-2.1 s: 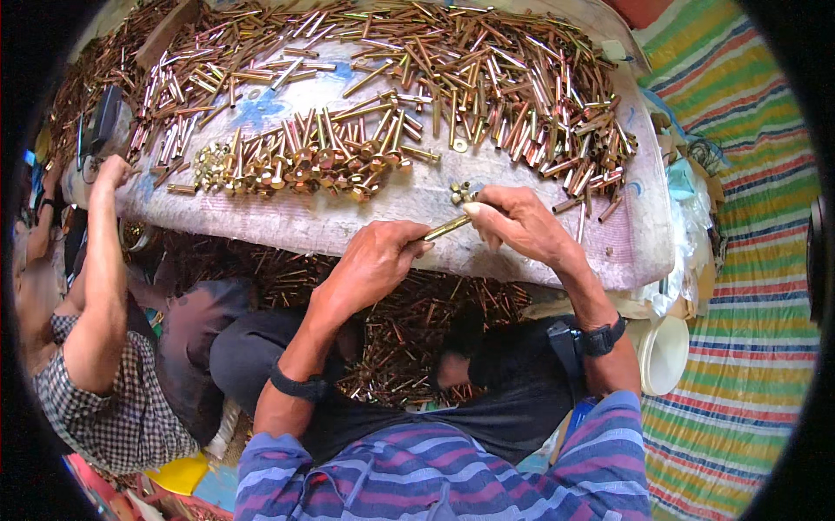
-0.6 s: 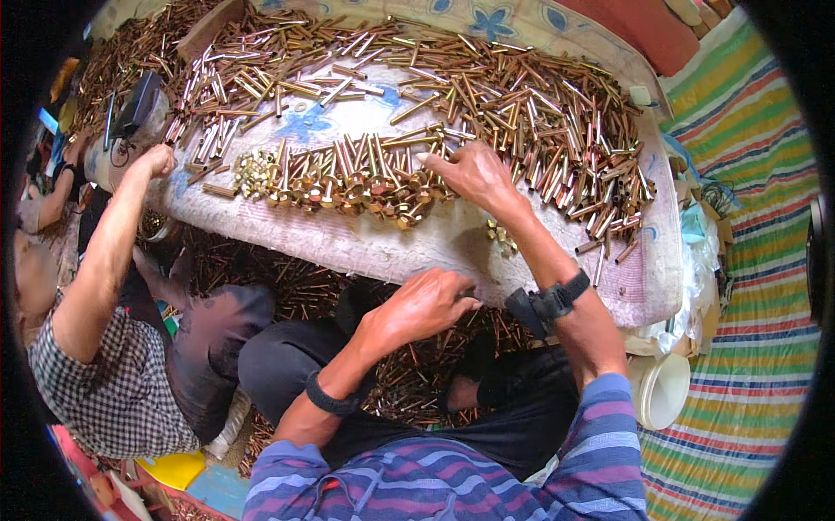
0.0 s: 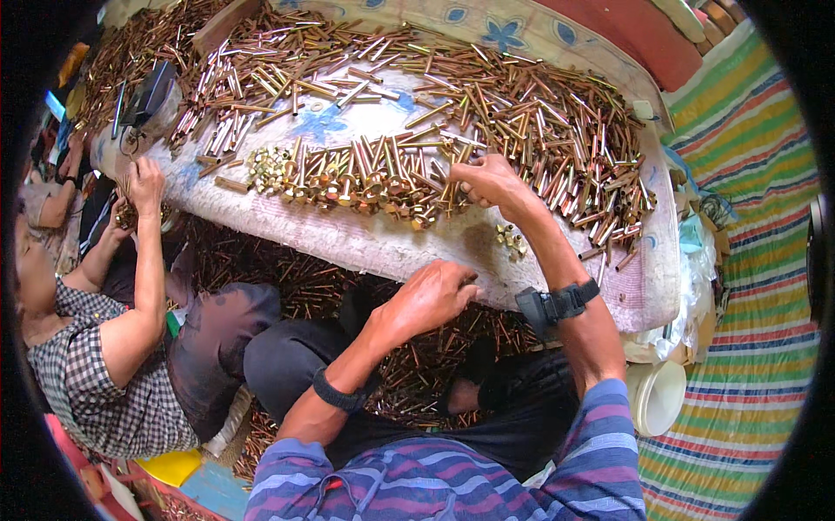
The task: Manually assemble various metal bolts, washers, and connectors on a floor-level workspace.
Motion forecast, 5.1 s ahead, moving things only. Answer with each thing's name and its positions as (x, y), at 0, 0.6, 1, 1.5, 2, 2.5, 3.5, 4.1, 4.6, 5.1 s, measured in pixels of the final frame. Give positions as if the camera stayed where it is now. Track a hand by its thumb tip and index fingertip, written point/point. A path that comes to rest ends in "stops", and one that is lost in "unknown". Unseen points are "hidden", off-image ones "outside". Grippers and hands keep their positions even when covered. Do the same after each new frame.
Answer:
bunch of long brass bolts: (451, 190) (492, 231) (484, 245) (474, 243) (480, 242) (485, 248) (482, 251) (479, 242) stops
brass sleeve tube: hidden hidden hidden hidden hidden (551, 213) (547, 217) (523, 236) (502, 236) (503, 241)
left hand: (477, 291)/(468, 279) (490, 272)/(474, 228) (491, 268)/(485, 279) (481, 270)/(473, 275) (483, 269)/(471, 272) (491, 272)/(480, 276) (483, 272)/(475, 272) (492, 261)/(495, 257) (482, 257)/(482, 256) (483, 260)/(483, 259)
right hand: (450, 174)/(464, 185) (495, 222)/(494, 229) (492, 241)/(489, 249) (560, 181)/(572, 187) (564, 194)/(570, 209) (543, 219)/(539, 213) (537, 228)/(533, 223) (515, 245)/(515, 247) (529, 258)/(526, 238) (534, 250)/(536, 244)

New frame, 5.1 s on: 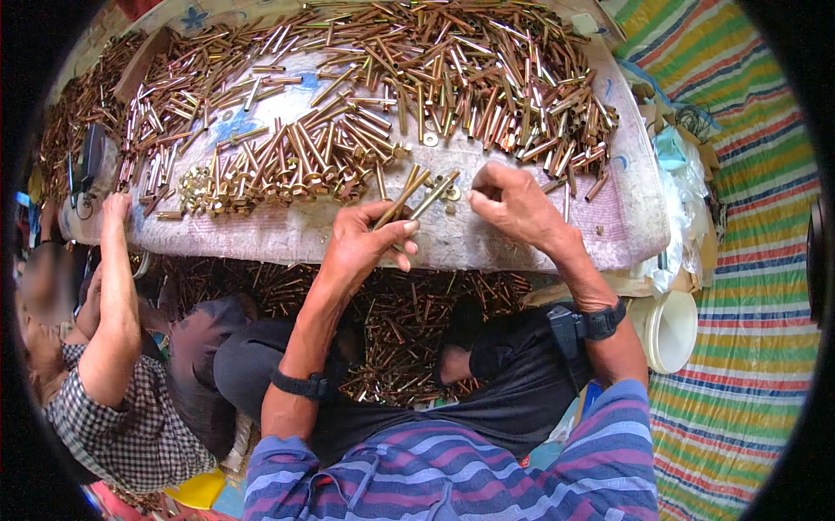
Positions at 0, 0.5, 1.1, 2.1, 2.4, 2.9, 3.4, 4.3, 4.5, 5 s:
bunch of long brass bolts: (399, 202) (404, 206) (404, 208) (410, 218) (409, 218) (409, 223) (406, 211) (412, 212) stops
brass sleeve tube: (433, 195) (440, 202) (438, 211) (441, 223) (436, 224) (436, 228) (456, 275) hidden hidden hidden
small brass cone nut: hidden (472, 181) (469, 195) (469, 206) (461, 208) (458, 212) hidden hidden hidden hidden
left hand: (413, 222)/(416, 221) (415, 227)/(419, 223) (409, 235)/(414, 226) (417, 243)/(415, 245) (415, 242)/(414, 247) (418, 248)/(417, 253) (411, 231)/(418, 236) (415, 239)/(414, 250) (414, 239)/(416, 244) (413, 235)/(419, 235)
right hand: (476, 197)/(480, 190) (481, 186)/(471, 175) (477, 194)/(472, 192) (468, 205)/(480, 222) (465, 210)/(481, 226) (459, 202)/(480, 227) (462, 233)/(492, 255) (488, 140)/(486, 150) (522, 123)/(526, 126) (492, 142)/(491, 151)

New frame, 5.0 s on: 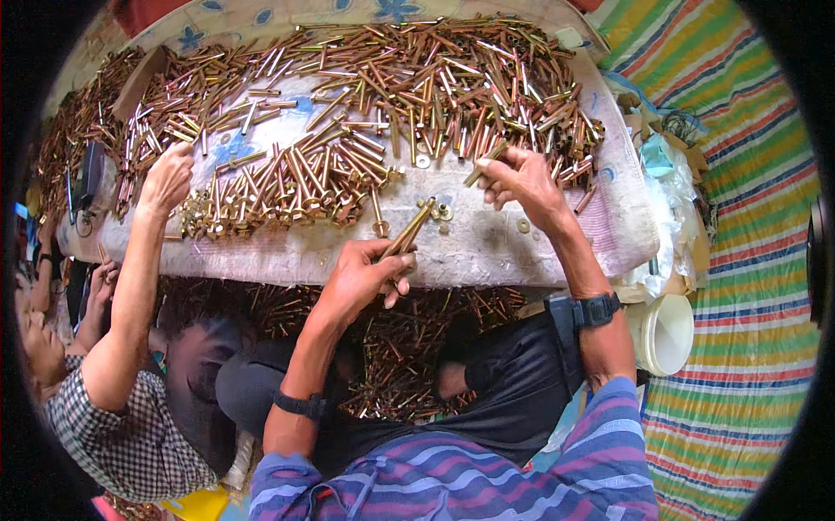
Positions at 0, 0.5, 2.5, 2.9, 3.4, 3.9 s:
bunch of long brass bolts: (408, 231) (408, 240) (421, 264) (414, 254) (409, 245) (392, 246)
brass sleeve tube: (485, 164) (461, 181) (483, 212) (471, 222) (432, 238) (410, 237)
left hand: (409, 256)/(415, 255) (415, 260)/(419, 258) (419, 291)/(410, 300) (422, 282)/(419, 290) (412, 266)/(416, 263) (395, 271)/(399, 260)
right hand: (483, 163)/(482, 171) (465, 178)/(458, 183) (485, 218)/(476, 216) (466, 230)/(462, 233) (461, 235)/(447, 233) (442, 228)/(453, 213)

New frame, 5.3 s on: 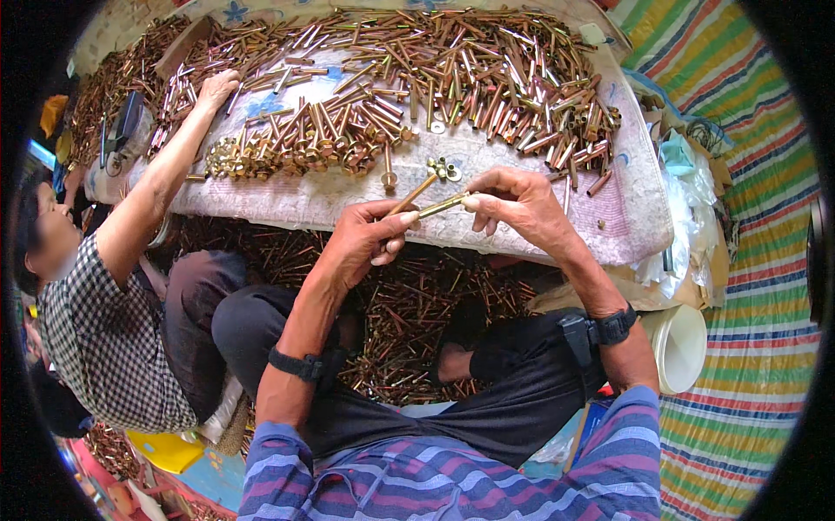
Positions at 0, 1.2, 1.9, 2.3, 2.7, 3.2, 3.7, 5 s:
bunch of long brass bolts: (408, 199) (403, 206) (403, 208) (402, 209) (403, 212) (405, 214) (407, 215) (414, 217)
left hand: (412, 215)/(417, 216) (405, 224)/(413, 217) (405, 224)/(411, 218) (404, 226)/(410, 221) (405, 230)/(410, 222) stops
right hand: (473, 201)/(470, 199) (473, 205)/(464, 188) (469, 206)/(462, 189) (470, 208)/(463, 190) (469, 206)/(465, 205) (462, 206)/(480, 227) (459, 205)/(471, 222) (458, 205)/(476, 229)

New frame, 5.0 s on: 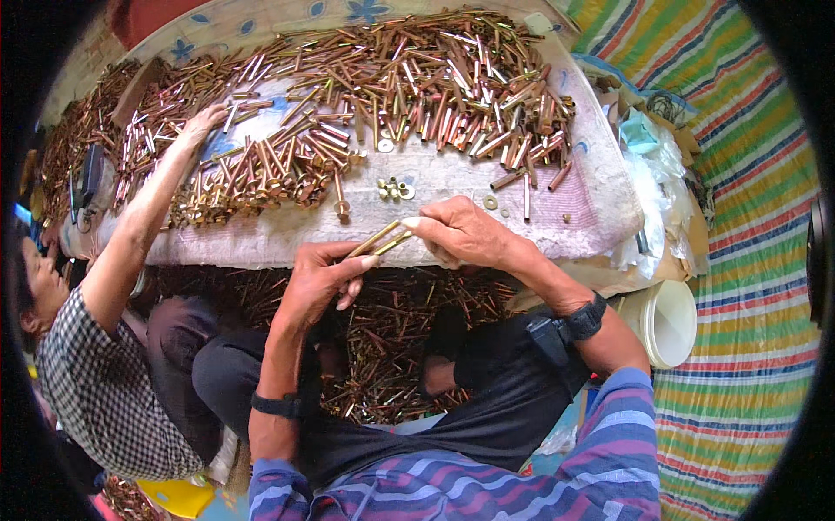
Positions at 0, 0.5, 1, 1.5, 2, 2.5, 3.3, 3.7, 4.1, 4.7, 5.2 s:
bunch of long brass bolts: (370, 242) (370, 244) (372, 243) (371, 241) (365, 240) (352, 223) (373, 228) (368, 221) (360, 211) (355, 209) (353, 207)
left hand: (369, 259)/(376, 253) (370, 260)/(378, 252) (370, 258)/(377, 251) (369, 258)/(377, 249) (363, 258)/(371, 247) (354, 233)/(363, 233) (369, 245)/(376, 243) (362, 244)/(371, 242) (350, 237)/(361, 237) (344, 236)/(356, 236) (343, 233)/(357, 231)
right hand: (410, 226)/(434, 246) (411, 224)/(433, 249) (409, 223)/(426, 235) (404, 222)/(428, 241) (399, 215)/(431, 251) (410, 208)/(450, 246) (386, 198)/(387, 213) (372, 185)/(380, 204) (404, 146)/(408, 132) (437, 161)/(441, 150) (399, 159)/(397, 141)

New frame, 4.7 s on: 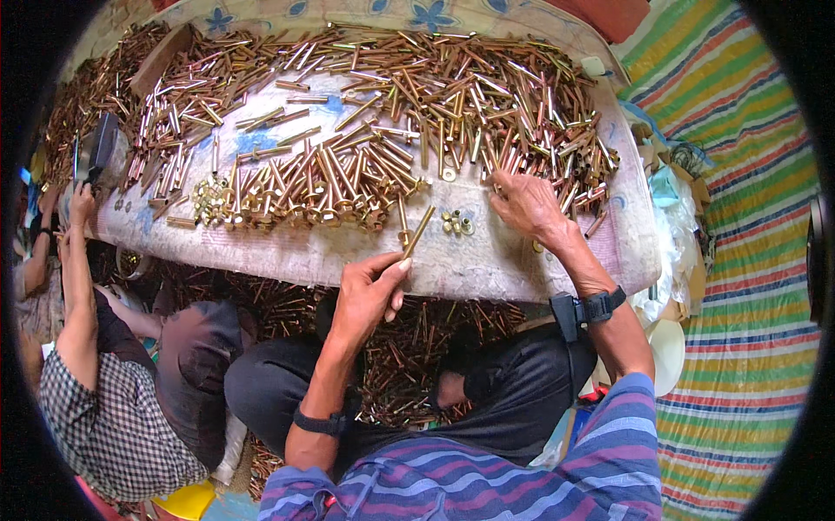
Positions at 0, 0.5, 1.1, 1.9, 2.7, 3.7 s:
bunch of long brass bolts: (417, 236) (416, 234) (415, 231) (418, 231) (411, 225) (439, 242)
flat metal washer: (449, 173) (452, 180) (456, 189) (464, 209) (482, 232) hidden
left hand: (407, 263)/(413, 262) (406, 260)/(415, 257) (408, 260)/(417, 260) (405, 250)/(423, 257) (406, 256)/(419, 259) (426, 269)/(434, 276)
right hand: (494, 195)/(497, 183) (458, 187)/(456, 167) (464, 192)/(474, 186) (470, 207)/(466, 206) (500, 179)/(509, 173) (474, 207)/(472, 210)

